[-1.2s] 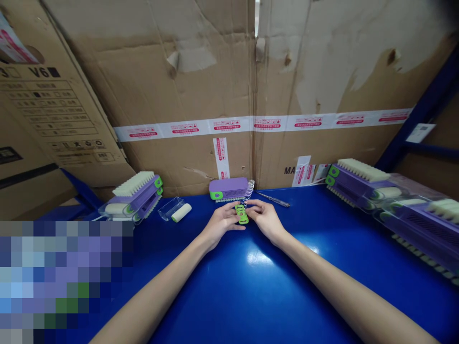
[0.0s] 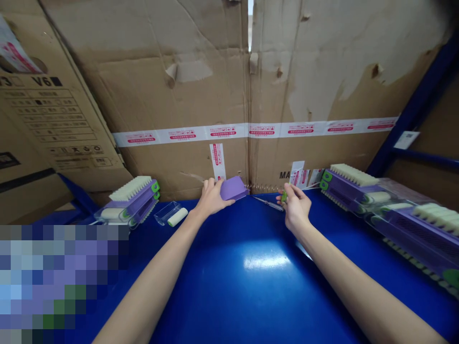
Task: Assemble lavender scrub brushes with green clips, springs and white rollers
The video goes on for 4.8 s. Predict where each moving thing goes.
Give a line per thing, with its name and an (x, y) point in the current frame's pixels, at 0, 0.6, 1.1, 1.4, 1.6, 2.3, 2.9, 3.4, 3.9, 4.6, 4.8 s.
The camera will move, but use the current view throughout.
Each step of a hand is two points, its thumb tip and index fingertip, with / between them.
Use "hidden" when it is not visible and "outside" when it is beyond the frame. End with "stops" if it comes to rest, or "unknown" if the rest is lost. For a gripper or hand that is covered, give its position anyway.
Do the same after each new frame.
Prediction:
green clip with metal spring: (280, 196) (260, 195) (253, 206) (234, 212) (230, 215) (233, 212) (230, 212) (233, 211) stops
lavender scrub brush body: (232, 189) (227, 202) (222, 200) (225, 204) (226, 205) (233, 202) stops
left hand: (234, 202)/(225, 181) (235, 212)/(216, 193) (233, 211)/(211, 193) (232, 214)/(219, 196) (232, 216)/(222, 197) (231, 213)/(230, 201) stops
right hand: (283, 182)/(285, 184) (257, 202)/(260, 184) (250, 212)/(254, 192) (236, 219)/(229, 204) (233, 220)/(224, 208) (236, 216)/(233, 211) (238, 217)/(230, 211) (246, 214)/(235, 213) stops

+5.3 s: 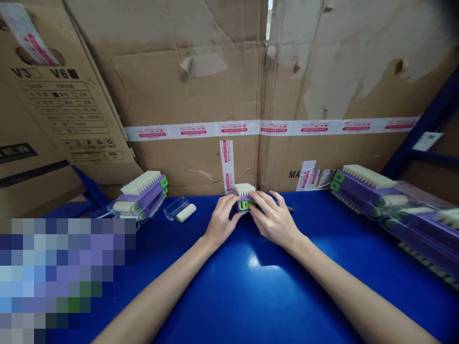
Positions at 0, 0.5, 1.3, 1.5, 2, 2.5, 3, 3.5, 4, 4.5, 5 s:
green clip with metal spring: (246, 204) (247, 205) (250, 206) (253, 202) (236, 215) hidden hidden hidden hidden hidden hidden
lavender scrub brush body: (245, 198) (246, 198) (250, 199) (254, 199) (249, 213) (252, 213) (256, 213) (254, 209) stops
white roller with green ends: (186, 212) (186, 212) (186, 212) (186, 212) (191, 213) (196, 214) (201, 215) (227, 207) stops
left hand: (242, 211)/(242, 198) (241, 211)/(242, 199) (243, 211)/(244, 198) (248, 209)/(248, 195) (203, 210)/(202, 204) (199, 215)/(207, 208) (193, 223)/(206, 210) (234, 210)/(229, 198) (230, 206)/(223, 197) (230, 208)/(227, 196) (229, 210)/(226, 197)
right hand: (254, 212)/(248, 208) (247, 218)/(244, 208) (256, 222)/(260, 191) (259, 215)/(266, 185) (260, 217)/(247, 199) (246, 229)/(246, 206) (258, 222)/(258, 195) (255, 221)/(253, 199) (254, 214)/(255, 196) stops

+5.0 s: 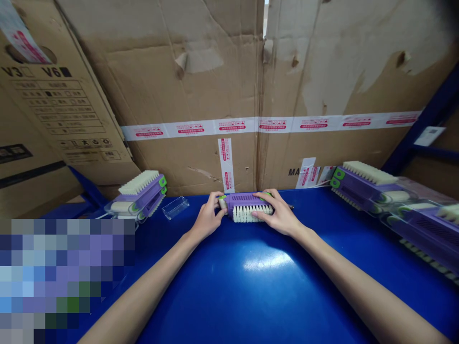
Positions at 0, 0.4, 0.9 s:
white roller with green ends: (223, 204) (231, 206) (232, 209)
left hand: (228, 209)/(224, 196) (237, 211)/(234, 201) (238, 216)/(237, 202)
right hand: (253, 211)/(253, 195) (239, 211)/(241, 192) (242, 208)/(244, 194)

